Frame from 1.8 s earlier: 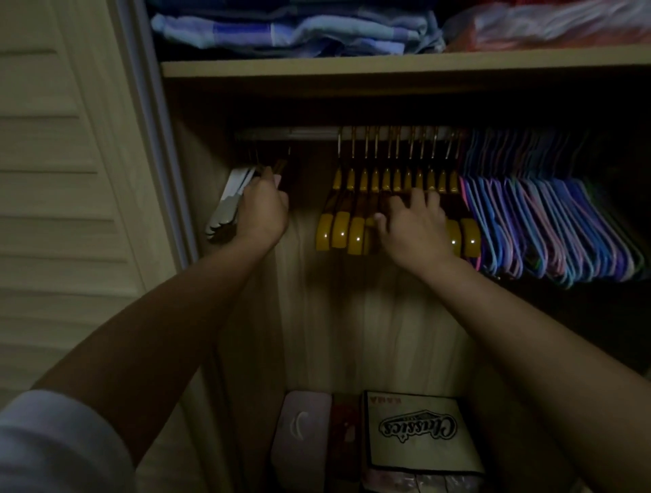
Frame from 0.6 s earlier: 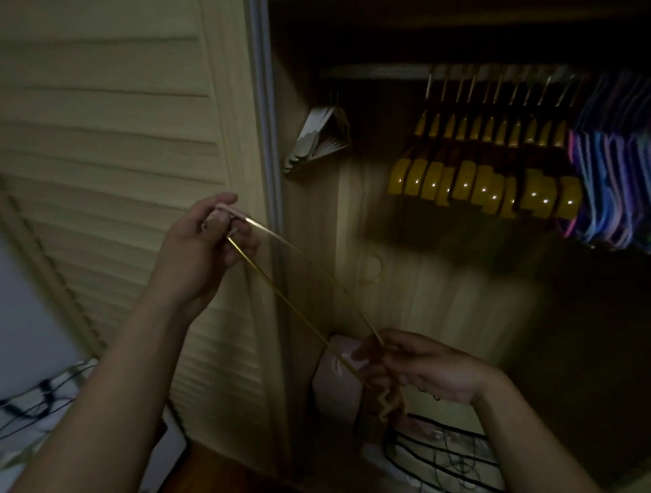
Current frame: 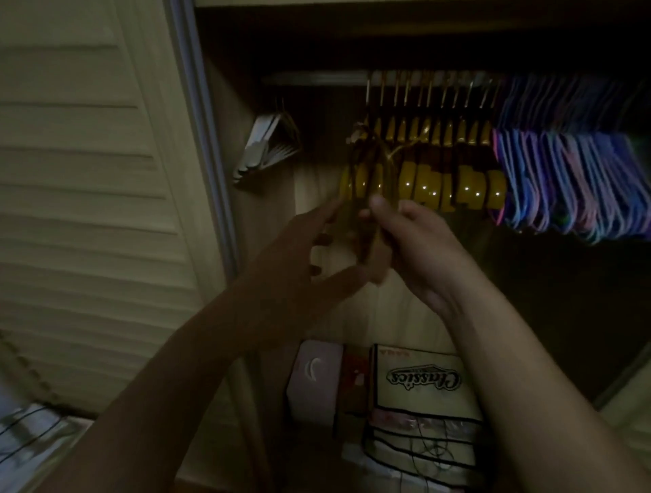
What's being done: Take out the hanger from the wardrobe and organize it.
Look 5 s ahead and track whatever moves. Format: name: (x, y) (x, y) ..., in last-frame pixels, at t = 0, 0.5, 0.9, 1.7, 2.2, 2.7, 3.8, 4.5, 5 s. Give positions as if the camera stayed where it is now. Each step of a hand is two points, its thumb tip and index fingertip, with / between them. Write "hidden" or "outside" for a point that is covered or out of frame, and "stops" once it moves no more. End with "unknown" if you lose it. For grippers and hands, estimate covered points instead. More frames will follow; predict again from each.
gold metal hanger with pink tips: (376, 193) (272, 143) (328, 101) (335, 117) (335, 117) (335, 117) (335, 117) (330, 118) (386, 94)
bunch of white hangers: (264, 145) (264, 145) (264, 145) (269, 126) (283, 142) (295, 149) (305, 146) (307, 130) (346, 141)
left hand: (378, 274)/(368, 197) (269, 167)/(270, 168) (323, 110)/(314, 95) (283, 151)/(260, 136) (297, 167)/(293, 146) (287, 150)/(272, 139) (282, 173)/(287, 144) (316, 144)/(316, 123) (410, 188)/(407, 153)
right hand: (374, 204)/(363, 218) (281, 156)/(284, 175) (385, 153)/(383, 156) (379, 155)/(373, 158) (376, 158)/(371, 160) (378, 167)/(373, 170) (374, 169)/(369, 173) (389, 167)/(385, 173) (501, 187)/(530, 172)

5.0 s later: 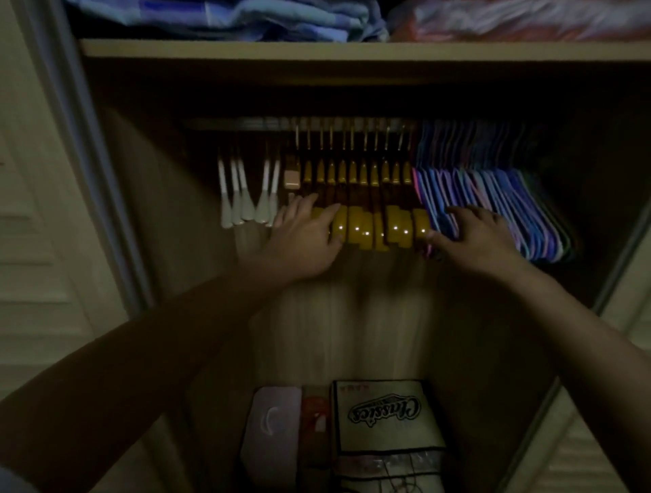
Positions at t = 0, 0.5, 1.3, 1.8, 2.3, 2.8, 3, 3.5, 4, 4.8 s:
bunch of yellow wooden hangers: (361, 203) (367, 204) (338, 200) (335, 199) (338, 198) (302, 198) (286, 197) (291, 205) (306, 203) (306, 203)
bunch of thin multicolored hangers: (488, 203) (509, 208) (497, 208) (497, 208) (497, 208) (497, 208) (497, 208) (482, 208) (494, 200) (480, 199)
left hand: (341, 231)/(336, 197) (381, 218)/(364, 194) (295, 228)/(297, 210) (261, 228)/(263, 203) (362, 213)/(336, 188) (305, 207)/(287, 183) (323, 196)/(307, 170) (422, 198)/(415, 184) (440, 215)/(427, 196) (434, 207)/(416, 191)
right hand: (424, 227)/(448, 208) (487, 218)/(501, 203) (418, 225)/(421, 199) (398, 248)/(403, 205) (406, 251)/(404, 199) (386, 244)/(375, 198) (368, 246)/(356, 200) (502, 202)/(514, 200) (490, 221)/(499, 203) (459, 230)/(459, 208)

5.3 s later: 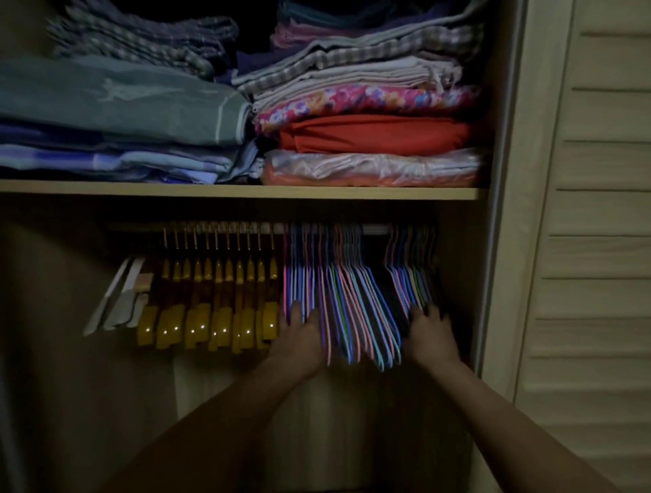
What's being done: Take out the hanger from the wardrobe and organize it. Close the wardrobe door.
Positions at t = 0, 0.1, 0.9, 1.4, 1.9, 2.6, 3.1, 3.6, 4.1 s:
bunch of thin multicolored hangers: (356, 300) (357, 301) (365, 304) (353, 307) (309, 316) (320, 314) (335, 316) (335, 316) hidden
louvered sliding wardrobe door: outside outside outside outside outside outside outside (351, 282) (440, 281)
louvered sliding wardrobe door: (575, 244) (575, 244) (575, 244) (575, 244) (575, 244) (575, 244) (620, 255) outside outside
left hand: (335, 345)/(310, 306) (330, 347)/(309, 302) (329, 351)/(320, 312) (217, 369)/(233, 342) outside outside (167, 333)/(143, 345) (416, 323)/(397, 336) (511, 317)/(481, 320)
right hand: (403, 338)/(414, 307) (389, 335)/(399, 304) (409, 303)/(409, 295) (309, 321)/(317, 307) (175, 367)/(188, 342) (248, 359)/(263, 327) (439, 335)/(445, 326) (526, 317)/(536, 327) (559, 355)/(532, 335)

